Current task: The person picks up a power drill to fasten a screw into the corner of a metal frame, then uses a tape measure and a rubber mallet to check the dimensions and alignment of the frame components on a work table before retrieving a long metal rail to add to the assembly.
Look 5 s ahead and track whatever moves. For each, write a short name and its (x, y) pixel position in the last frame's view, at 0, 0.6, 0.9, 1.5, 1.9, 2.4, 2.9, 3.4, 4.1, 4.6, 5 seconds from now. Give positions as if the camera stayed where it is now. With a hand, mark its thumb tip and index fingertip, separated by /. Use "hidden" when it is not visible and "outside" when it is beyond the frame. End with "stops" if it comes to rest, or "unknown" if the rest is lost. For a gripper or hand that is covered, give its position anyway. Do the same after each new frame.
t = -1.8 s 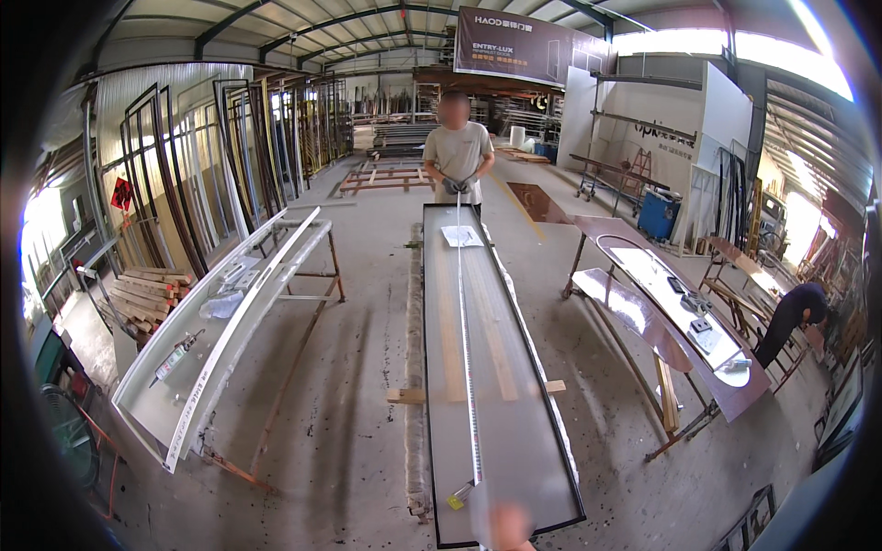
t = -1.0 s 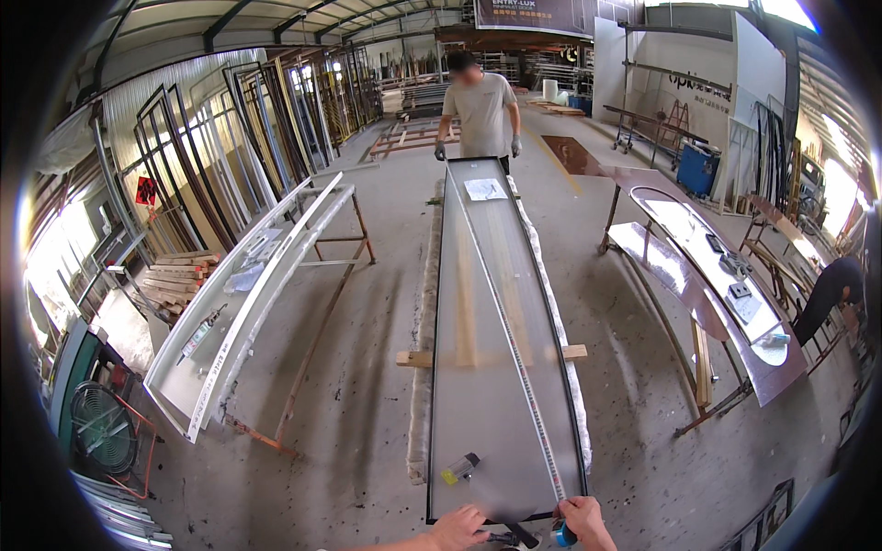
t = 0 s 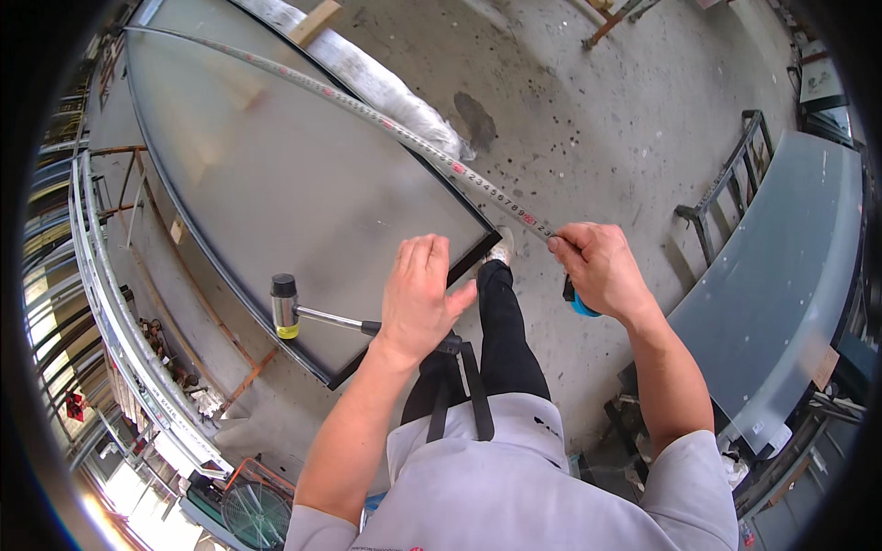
blue and silver tape measure: (580, 296) (563, 307) (560, 306) (558, 306) (554, 306) (553, 307) (555, 301) (553, 291) (478, 318) (475, 481) (586, 456)
black and yellow rubber mallet: (345, 322) (345, 322) (345, 322) (345, 322) (345, 322) (345, 322) (345, 322) (345, 322) (360, 294) (367, 279) (321, 310)
left hand: (463, 285)/(445, 244) (458, 277)/(451, 238) (458, 277)/(451, 237) (466, 271)/(449, 237) (477, 263)/(452, 240) (481, 267)/(451, 237) (484, 261)/(458, 239) (482, 260)/(453, 249) (382, 255)/(397, 281) (373, 253)/(373, 261) (309, 272)/(312, 278)
right hand: (556, 245)/(566, 252) (540, 259)/(553, 266) (540, 258)/(552, 263) (539, 259)/(550, 265) (538, 262)/(552, 268) (538, 264)/(552, 270) (541, 259)/(554, 265) (536, 253)/(546, 258) (438, 286)/(442, 289) (426, 456)/(429, 449) (575, 443)/(558, 426)

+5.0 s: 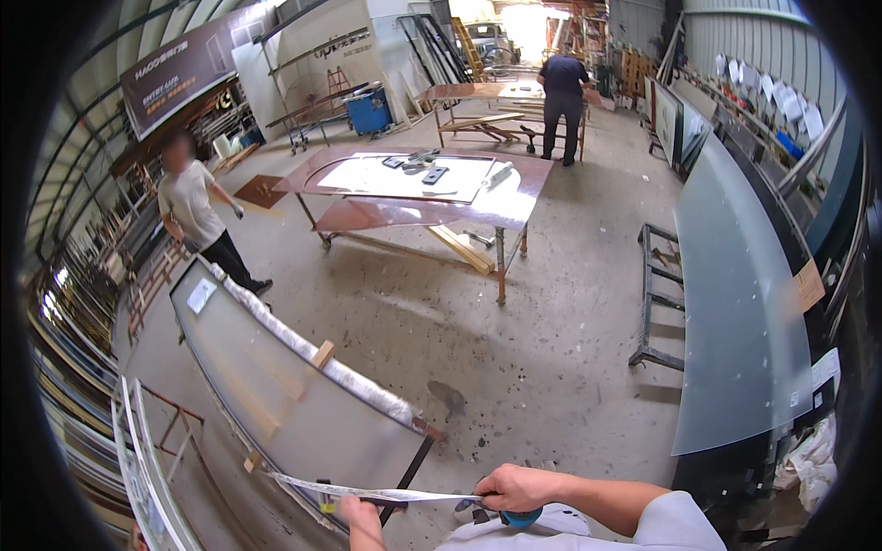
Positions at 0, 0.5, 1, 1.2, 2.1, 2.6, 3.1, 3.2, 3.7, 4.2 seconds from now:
blue and silver tape measure: (520, 515) (611, 448) (623, 349) (611, 307) (563, 188) (530, 182) (530, 173) stops
black and yellow rubber mallet: (358, 504) (403, 437) (495, 315) (500, 267) (504, 207) (513, 216) (512, 199) (511, 201) (512, 206) (509, 196)
left hand: (349, 487)/(351, 491) (400, 432)/(405, 441) (499, 337)/(500, 341) (505, 294)/(504, 298) (502, 219)/(505, 219) (504, 227)/(507, 225) (503, 227)/(507, 226) (504, 227)/(508, 227) (508, 232)/(511, 231) (489, 257)/(491, 264)
right hand: (492, 500)/(486, 501) (585, 438)/(574, 439) (597, 337)/(587, 337) (588, 294)/(581, 284) (563, 187)/(556, 193) (527, 179)/(528, 185) (537, 196)/(532, 194) (537, 201)/(533, 199) (535, 200)/(529, 200) (529, 201)/(521, 198)

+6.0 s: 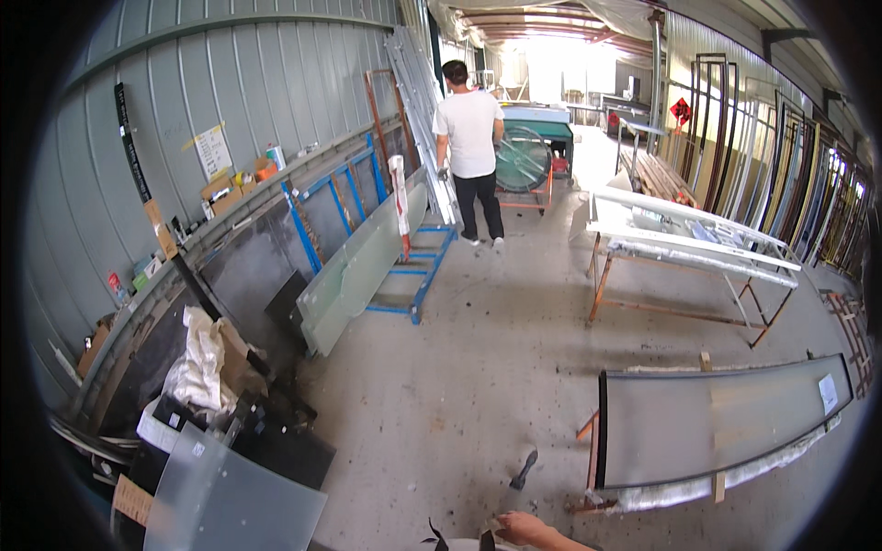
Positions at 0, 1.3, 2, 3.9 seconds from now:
left hand: outside (406, 338)/(405, 341) (448, 267)/(447, 272) (482, 144)/(490, 142)
right hand: (496, 534)/(501, 526) (491, 340)/(496, 340) (483, 331)/(494, 339) (441, 268)/(447, 284)

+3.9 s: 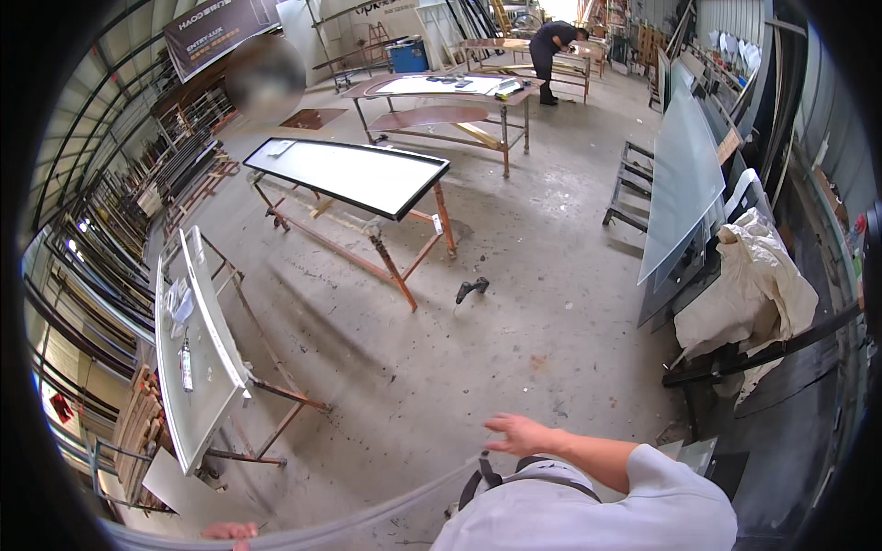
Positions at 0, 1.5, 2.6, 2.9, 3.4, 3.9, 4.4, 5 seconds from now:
long aluminium rail with sliding clamp: (351, 523) (484, 92) (402, 97) (390, 95) (353, 151) (349, 184) (344, 182) (310, 164)
left hand: (238, 541)/(221, 528) (479, 28)/(463, 29) (402, 49)/(392, 51) (394, 47)/(383, 50) (355, 134)/(357, 139) (346, 167)/(349, 174) (362, 194)/(362, 200) (360, 189)/(362, 186)
right hand: (493, 450)/(491, 426) (512, 152)/(505, 146) (391, 132)/(391, 138) (365, 128)/(364, 131) (311, 123)/(315, 126) (294, 156)/(295, 161) (298, 159)/(299, 166) (296, 157)/(301, 153)

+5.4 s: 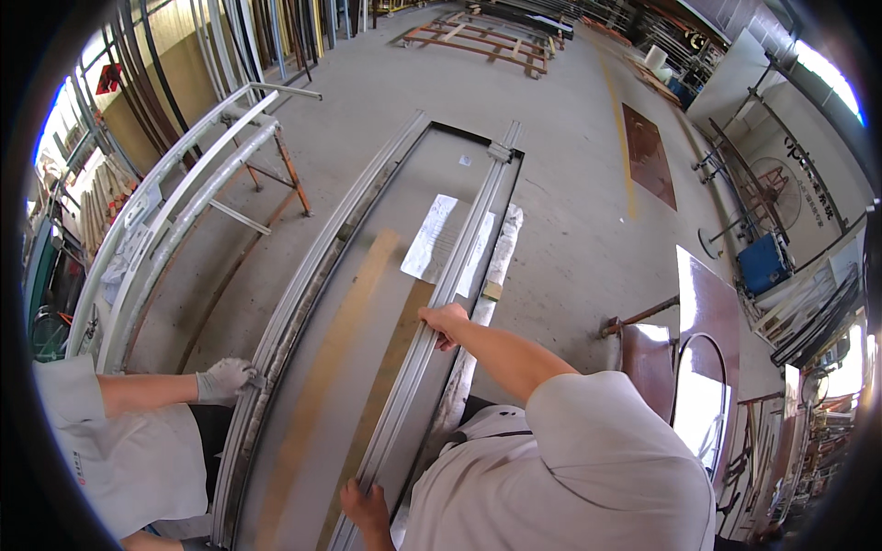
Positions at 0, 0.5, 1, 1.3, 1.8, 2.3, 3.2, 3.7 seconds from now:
long aluminium rail with sliding clamp: (416, 355) (444, 292) (461, 257) (454, 261) (446, 290) (440, 297) (436, 309) (433, 318)
left hand: (376, 493)/(356, 484) (393, 469)/(363, 456) (407, 430)/(385, 417) (408, 426)/(384, 413) (413, 418)/(388, 405) (415, 405)/(393, 394) stops
right hand: (421, 317)/(434, 330) (481, 193)/(492, 190) (499, 176)/(498, 169) (489, 177)/(494, 170) (487, 204)/(483, 196) (478, 200)/(482, 193) (472, 212)/(475, 208) (425, 323)/(427, 327)

